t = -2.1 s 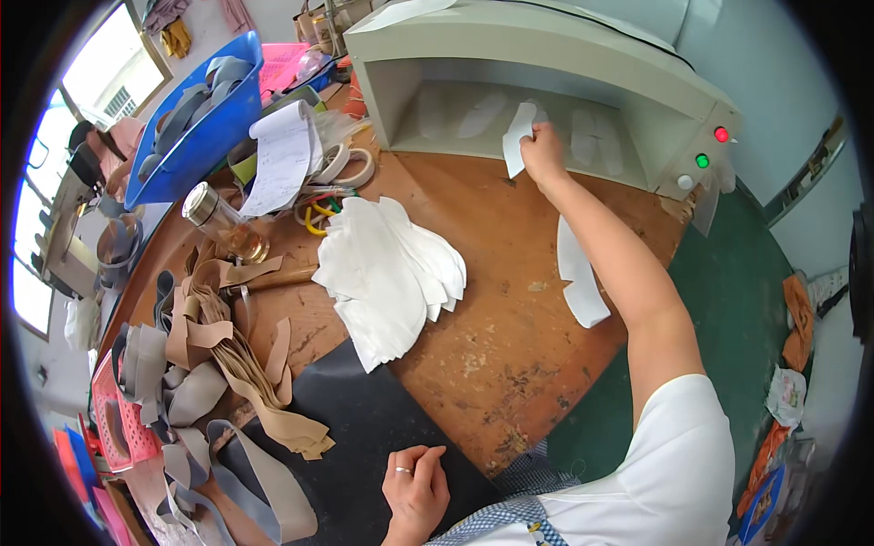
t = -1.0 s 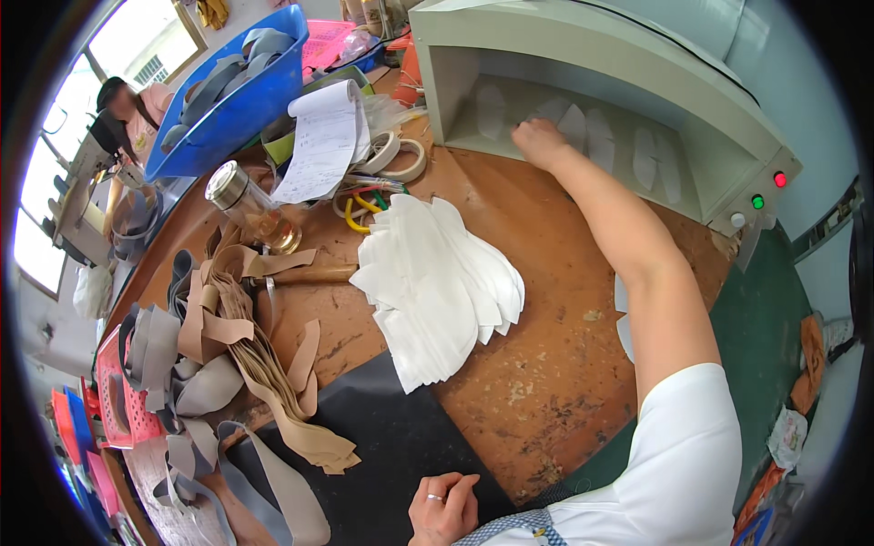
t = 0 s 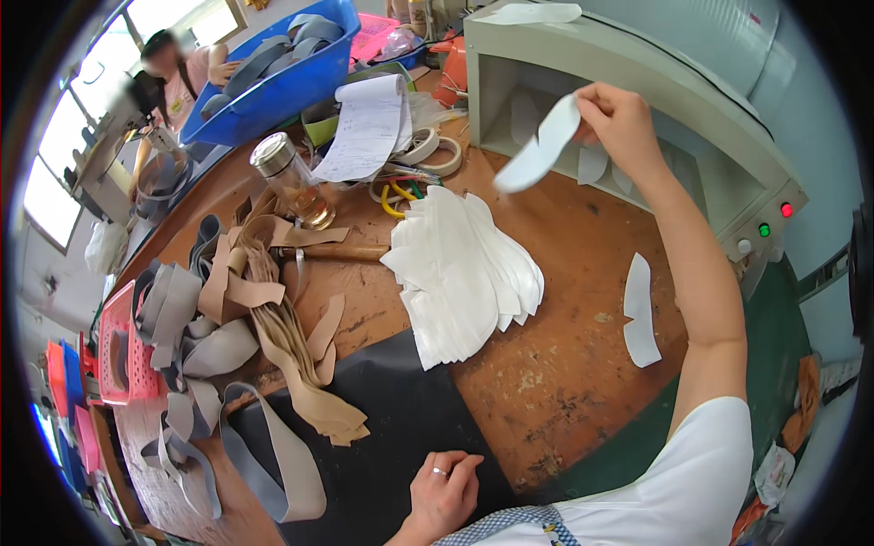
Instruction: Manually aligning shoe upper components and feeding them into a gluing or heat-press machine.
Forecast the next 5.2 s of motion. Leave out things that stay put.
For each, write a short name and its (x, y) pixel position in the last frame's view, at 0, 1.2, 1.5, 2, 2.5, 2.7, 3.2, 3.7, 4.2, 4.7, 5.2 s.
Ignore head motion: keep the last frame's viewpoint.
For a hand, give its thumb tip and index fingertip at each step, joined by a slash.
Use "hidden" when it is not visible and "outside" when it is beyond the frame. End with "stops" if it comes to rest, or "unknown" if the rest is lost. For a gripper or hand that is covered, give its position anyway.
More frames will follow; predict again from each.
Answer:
white notched reinforcement piece: (541, 145) (342, 542) outside (330, 524) (313, 520) (314, 520) (310, 513) (314, 512) (313, 512) (299, 513) (299, 512)
grey shoe upper loop: (276, 457) (256, 481) (249, 490) (272, 485) (267, 491) (267, 493) (265, 490) stops
left hand: (468, 469)/(479, 459) (311, 518)/(337, 496) (338, 530)/(301, 495) (307, 502)/(311, 490) (314, 510)/(324, 493) (313, 509)/(322, 491) (305, 504)/(320, 490) (307, 505)/(320, 489) (305, 508)/(320, 493) (309, 514)/(311, 500) (309, 518)/(310, 502)
right hand: (582, 97)/(575, 100) (393, 539)/(388, 528) (378, 536)/(365, 525) (346, 510)/(334, 487) (330, 510)/(323, 483) (330, 509)/(322, 483) (330, 492)/(320, 484) (329, 508)/(319, 481) (329, 504)/(319, 477) (306, 498)/(308, 482) (307, 499)/(309, 485)

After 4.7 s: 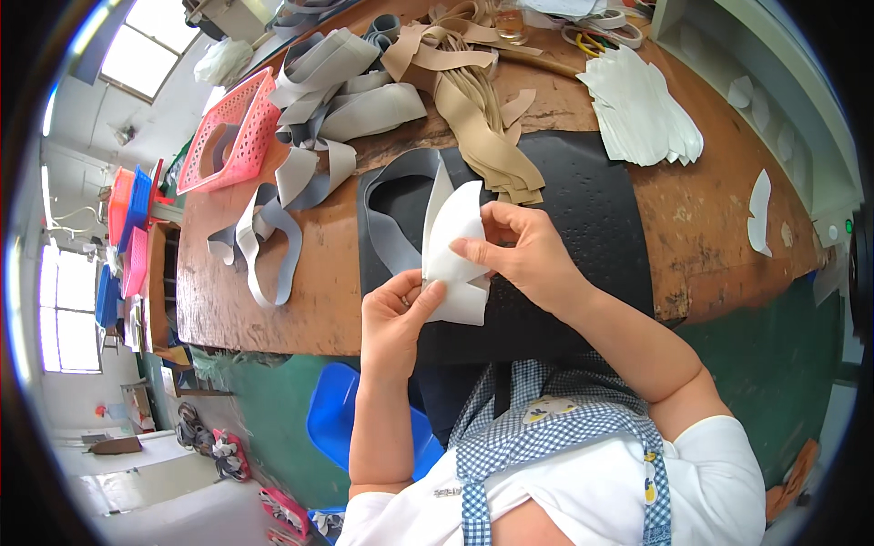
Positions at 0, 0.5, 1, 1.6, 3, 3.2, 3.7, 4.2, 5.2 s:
white notched reinforcement piece: (452, 259) (451, 259) (455, 276) (448, 279) (510, 296) (503, 293) (481, 285) (493, 290) (494, 292)
grey shoe upper loop: (411, 225) (413, 223) (413, 233) (414, 229) (505, 211) (482, 223) (493, 218) (495, 223) (473, 231)
left hand: (441, 284)/(443, 273) (438, 288)/(441, 274) (456, 298)/(452, 274) (444, 307)/(438, 276) (504, 313)/(494, 304) (487, 301)/(472, 291) (489, 286)/(470, 259) (488, 278)/(474, 263) (462, 268)/(464, 253)
right hand: (458, 251)/(461, 239) (454, 257)/(459, 243) (462, 246)/(473, 216) (465, 217)/(470, 217) (518, 263)/(513, 276) (500, 267)/(497, 290) (506, 321)/(502, 306) (513, 310)/(503, 307) (509, 308)/(502, 296)

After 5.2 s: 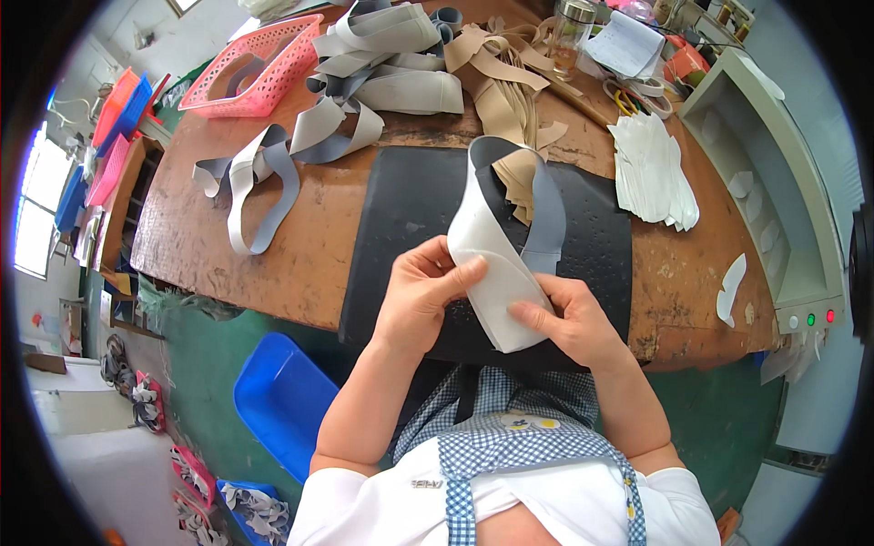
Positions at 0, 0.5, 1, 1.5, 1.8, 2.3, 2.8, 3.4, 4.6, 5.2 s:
white notched reinforcement piece: (500, 293) (477, 235) (456, 236) (394, 285) (335, 346) (305, 258) (282, 244) hidden hidden hidden
grey shoe upper loop: (508, 229) (498, 190) (475, 200) (445, 267) (385, 403) (343, 310) (319, 198) (323, 190) (409, 215) (409, 215)
tan lining strip: hidden hidden hidden hidden hidden hidden hidden hidden (628, 28) (773, 261)
left hand: (479, 262)/(480, 249) (477, 257)/(485, 236) (434, 247)/(443, 230) (386, 319)/(400, 283) (305, 370)/(339, 324) (241, 240)/(252, 199) (226, 211)/(201, 186) (289, 229)/(236, 182) (582, 125)/(566, 46) (593, 134)/(575, 126)
right hand: (512, 312)/(502, 300) (484, 199)/(507, 238) (473, 182)/(471, 229) (494, 254)/(488, 256) (488, 242)/(416, 345) (488, 345)/(461, 326) (447, 135)/(447, 130) (436, 124)/(441, 119) (676, 6)/(675, 12) (800, 252)/(803, 240)

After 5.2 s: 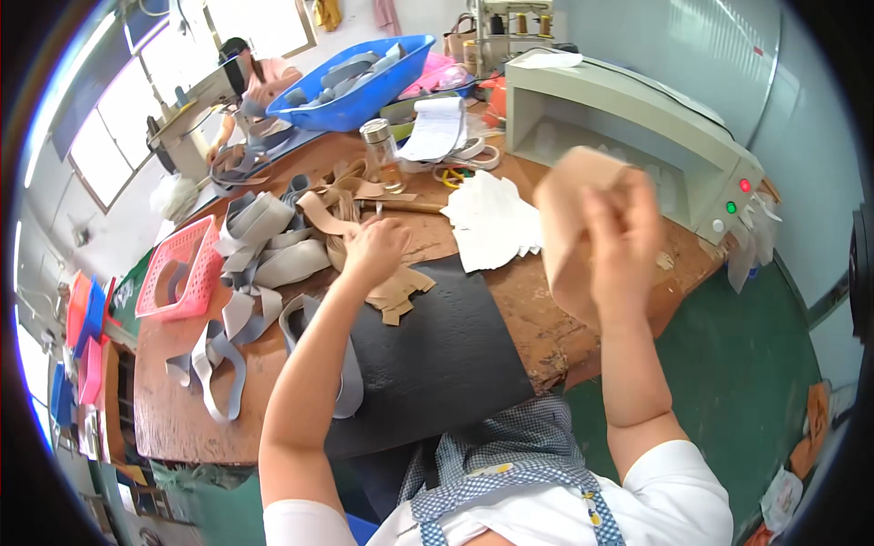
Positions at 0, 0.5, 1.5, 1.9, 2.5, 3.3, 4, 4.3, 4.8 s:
tan lining strip: (571, 225) (455, 329) (455, 357) (444, 358) (437, 358) (398, 384) (409, 380) (403, 384) (406, 433)
left hand: (414, 230)/(407, 230) (439, 345)/(453, 332) (434, 399)/(433, 381) (440, 380)/(435, 368) (425, 393)/(426, 383) (322, 396)/(314, 390) (391, 393)/(392, 393) (386, 397)/(393, 397) (336, 409)/(328, 390)
right hand: (592, 193)/(595, 179) (462, 267)/(453, 228) (454, 343)/(444, 347) (456, 322)/(444, 328) (478, 309)/(453, 345) (411, 376)/(397, 373) (414, 404)/(406, 383) (408, 400)/(402, 377) (430, 453)/(400, 422)

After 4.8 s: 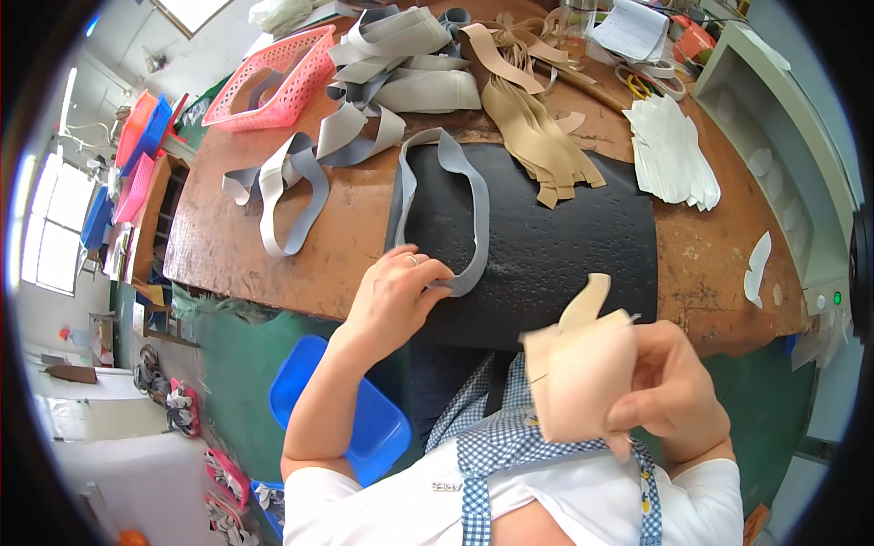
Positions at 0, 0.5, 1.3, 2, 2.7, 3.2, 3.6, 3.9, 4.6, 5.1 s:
grey shoe upper loop: (441, 212) (466, 244) (459, 250) (460, 250) (463, 250) (469, 253) (462, 256) (466, 266) (463, 278) (459, 282)
tan lining strip: (579, 371) (478, 297) (472, 329) (474, 334) (469, 343) (467, 350) (458, 351) (460, 354) (462, 358) (492, 257)
left hand: (445, 286)/(445, 261) (461, 304)/(463, 295) (464, 294)/(454, 261) (462, 296)/(459, 278) (463, 312)/(458, 299) (466, 315)/(460, 313) (461, 314)/(454, 308) (460, 317)/(456, 309) (466, 316)/(464, 312) (470, 314)/(470, 309)
right hand: (602, 410)/(572, 353) (501, 267)/(476, 254) (501, 292)/(484, 270) (501, 293)/(490, 276) (524, 280)/(490, 256) (494, 275)/(489, 258) (486, 277)/(480, 258) (498, 273)/(496, 253) (489, 288)/(485, 266) (489, 281)/(483, 261)

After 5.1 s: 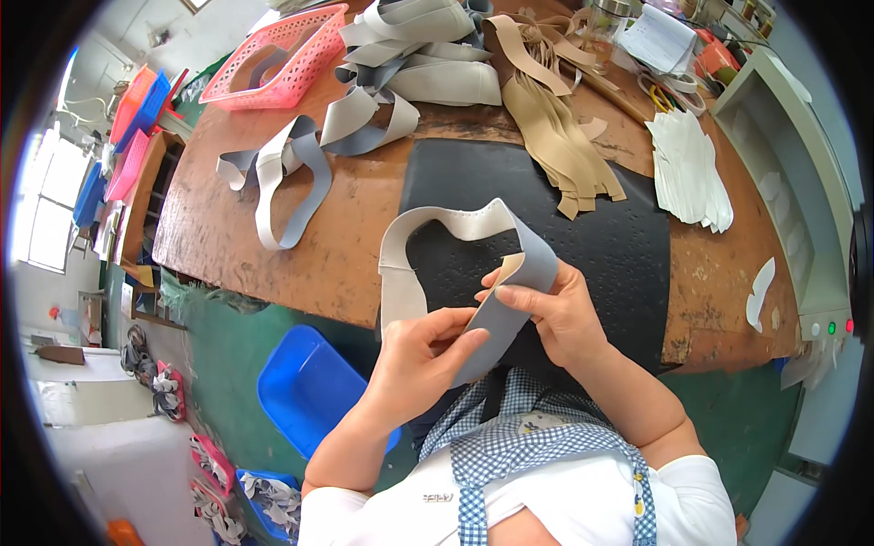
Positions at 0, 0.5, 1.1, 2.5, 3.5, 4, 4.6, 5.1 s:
grey shoe upper loop: (468, 288) (461, 295) (456, 299) (443, 278) (450, 250) (458, 237) (453, 224) (449, 233)
tan lining strip: (509, 268) (494, 264) (487, 267) (435, 378) (471, 258) (443, 244) (402, 248) (402, 247)
left hand: (482, 327)/(481, 320) (490, 325)/(488, 318) (482, 321)/(482, 318) (427, 232)/(428, 211) (465, 226)/(478, 238) (445, 222)/(453, 238) (467, 287)/(459, 271) (471, 302)/(466, 284)
right hand: (505, 294)/(500, 272) (507, 289)/(499, 265) (500, 289)/(496, 271) (506, 248)/(509, 236) (513, 298)/(500, 262) (491, 305)/(476, 253) (498, 266)/(488, 233) (499, 266)/(486, 244)

